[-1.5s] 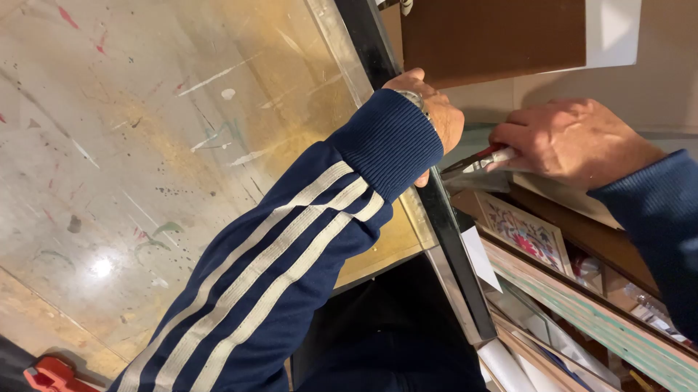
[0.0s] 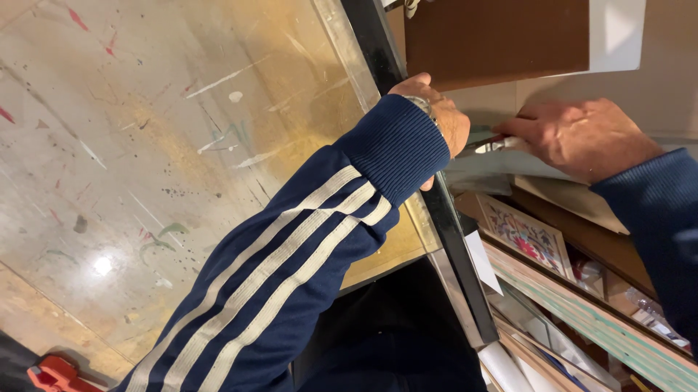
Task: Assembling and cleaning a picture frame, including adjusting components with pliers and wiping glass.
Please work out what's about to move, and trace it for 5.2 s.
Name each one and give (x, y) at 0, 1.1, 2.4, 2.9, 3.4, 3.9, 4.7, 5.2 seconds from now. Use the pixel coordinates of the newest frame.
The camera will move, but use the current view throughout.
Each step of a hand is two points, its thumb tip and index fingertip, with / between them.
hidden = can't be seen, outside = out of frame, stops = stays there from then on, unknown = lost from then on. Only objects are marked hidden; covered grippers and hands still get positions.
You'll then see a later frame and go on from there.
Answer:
pliers with red and white handles: (493, 143) (479, 150) (484, 142) stops
left hand: (420, 186)/(441, 153) (419, 183)/(426, 158) (422, 185)/(422, 163) (420, 185)/(424, 162) (418, 186)/(421, 165) (420, 186)/(428, 159) (421, 186)/(431, 156) (427, 182)/(445, 147)
right hand: (520, 145)/(506, 126) (507, 142)/(498, 137) (498, 146)/(493, 124) (509, 131)/(494, 119) (513, 127)/(495, 119) (502, 131)/(494, 123) (509, 112)/(488, 118) (511, 113)/(487, 118)

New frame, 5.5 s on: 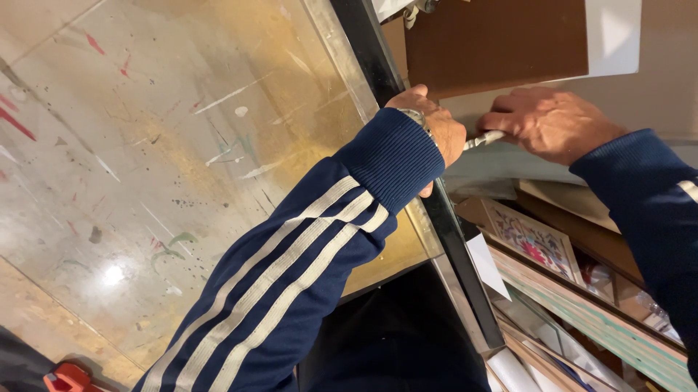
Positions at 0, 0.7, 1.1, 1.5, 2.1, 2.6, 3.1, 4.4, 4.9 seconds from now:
pliers with red and white handles: (486, 136) (487, 180) (511, 191) (505, 218) (500, 209) (500, 207) (498, 206) (492, 199) (498, 179)
left hand: (420, 192)/(431, 163) (423, 192)/(426, 161) (427, 198)/(418, 161) (424, 199)/(412, 161) (422, 196)/(416, 154) (421, 198)/(415, 154) (420, 197)/(411, 157) (419, 197)/(417, 156) (422, 201)/(414, 162)
right hand: (513, 124)/(493, 128) (500, 196)/(489, 173) (502, 203)/(505, 192) (523, 227)/(511, 201) (524, 210)/(502, 192) (536, 203)/(505, 189) (520, 213)/(503, 187) (523, 192)/(495, 180) (532, 184)/(512, 171)

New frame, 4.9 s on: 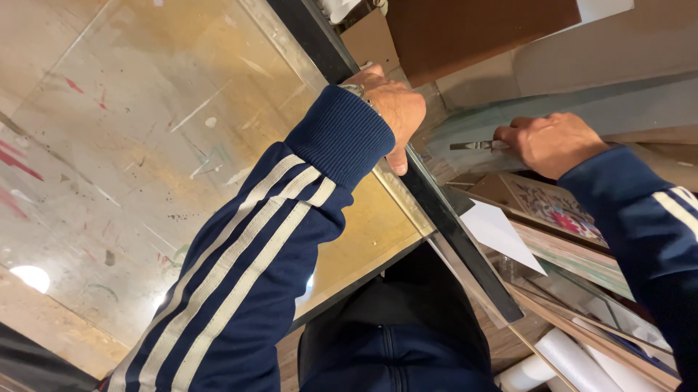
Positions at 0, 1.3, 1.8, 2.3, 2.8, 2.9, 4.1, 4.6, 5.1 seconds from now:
pliers with red and white handles: (486, 145) (469, 155) (469, 154) (470, 152) (470, 153) (471, 153) (475, 139) (467, 142) (458, 135)
right hand: (522, 144)/(500, 134) (487, 151)/(472, 138) (493, 151)/(470, 134) (499, 140)/(476, 127) (497, 142)/(474, 130) (509, 140)/(484, 123) (506, 134)/(487, 128) (489, 150)/(470, 132) (479, 139)/(464, 119)

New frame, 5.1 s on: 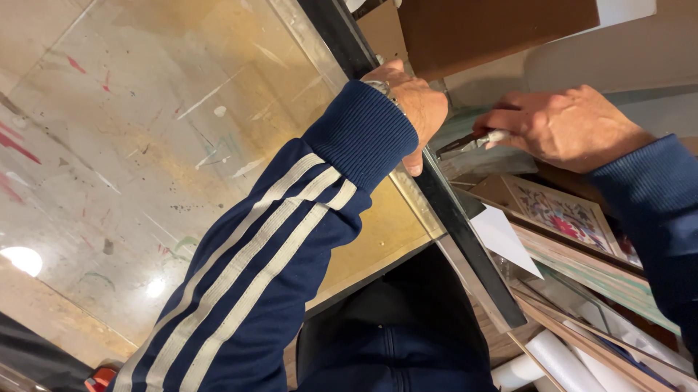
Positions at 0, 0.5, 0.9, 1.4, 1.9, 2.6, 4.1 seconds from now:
pliers with red and white handles: (479, 138) (477, 137) (477, 134) (476, 134) (476, 134) (475, 134) (456, 139)
right hand: (502, 143)/(485, 122) (510, 127)/(487, 116) (502, 130)/(486, 114) (501, 124)/(484, 114) (502, 118)/(489, 114) (520, 114)/(488, 110) (477, 140)/(459, 121)

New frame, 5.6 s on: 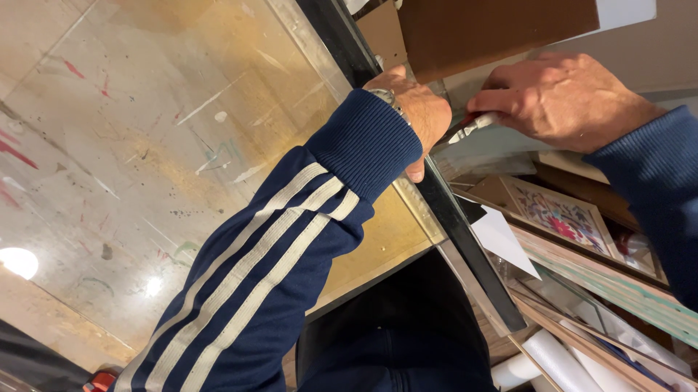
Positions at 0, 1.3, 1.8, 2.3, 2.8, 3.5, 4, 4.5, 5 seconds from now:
pliers with red and white handles: (471, 125) (476, 122) (476, 124) (474, 126) (471, 123) (466, 123) (467, 124) (477, 104) (503, 176)
left hand: (413, 182)/(402, 156) (403, 183)/(420, 132) (401, 183)/(423, 137) (385, 162)/(415, 130) (397, 136)/(410, 135) (396, 123)/(410, 120) (400, 121)/(408, 120) (400, 121)/(410, 120) (410, 181)/(426, 128)
right hand: (501, 107)/(485, 104) (499, 117)/(486, 99) (501, 114)/(492, 101) (496, 116)/(486, 99) (495, 117)/(484, 100) (488, 118)/(476, 106) (510, 106)/(484, 100) (504, 92)/(480, 91) (507, 185)/(505, 174)

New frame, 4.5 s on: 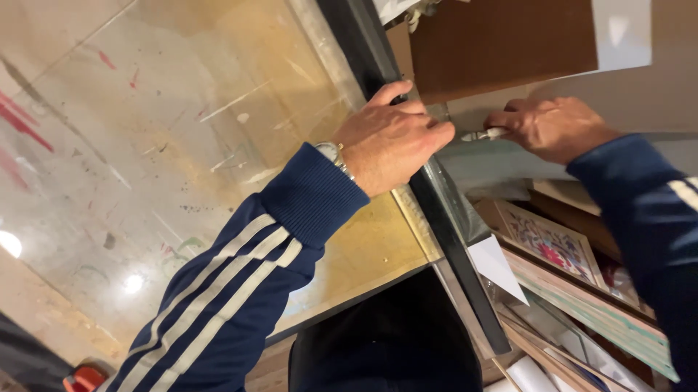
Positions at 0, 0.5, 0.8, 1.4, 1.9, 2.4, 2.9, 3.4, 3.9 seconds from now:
pliers with red and white handles: (487, 133) (504, 202) (519, 189) (497, 160) (491, 157) (476, 169) (626, 145) (510, 208) (498, 182)
left hand: (420, 143)/(429, 142) (425, 200)/(446, 152) (416, 201)/(453, 143) (410, 195)/(417, 164) (410, 194)/(433, 140) (407, 193)/(432, 136) (425, 203)/(429, 66) (432, 267)/(441, 236) (429, 257)/(435, 225)
right hand: (514, 125)/(491, 121) (507, 211)/(505, 200) (527, 202)/(520, 186) (527, 157)/(505, 142) (529, 160)/(504, 146) (507, 170)/(480, 159) (612, 160)/(607, 152) (533, 218)/(514, 197) (518, 185)/(503, 167)

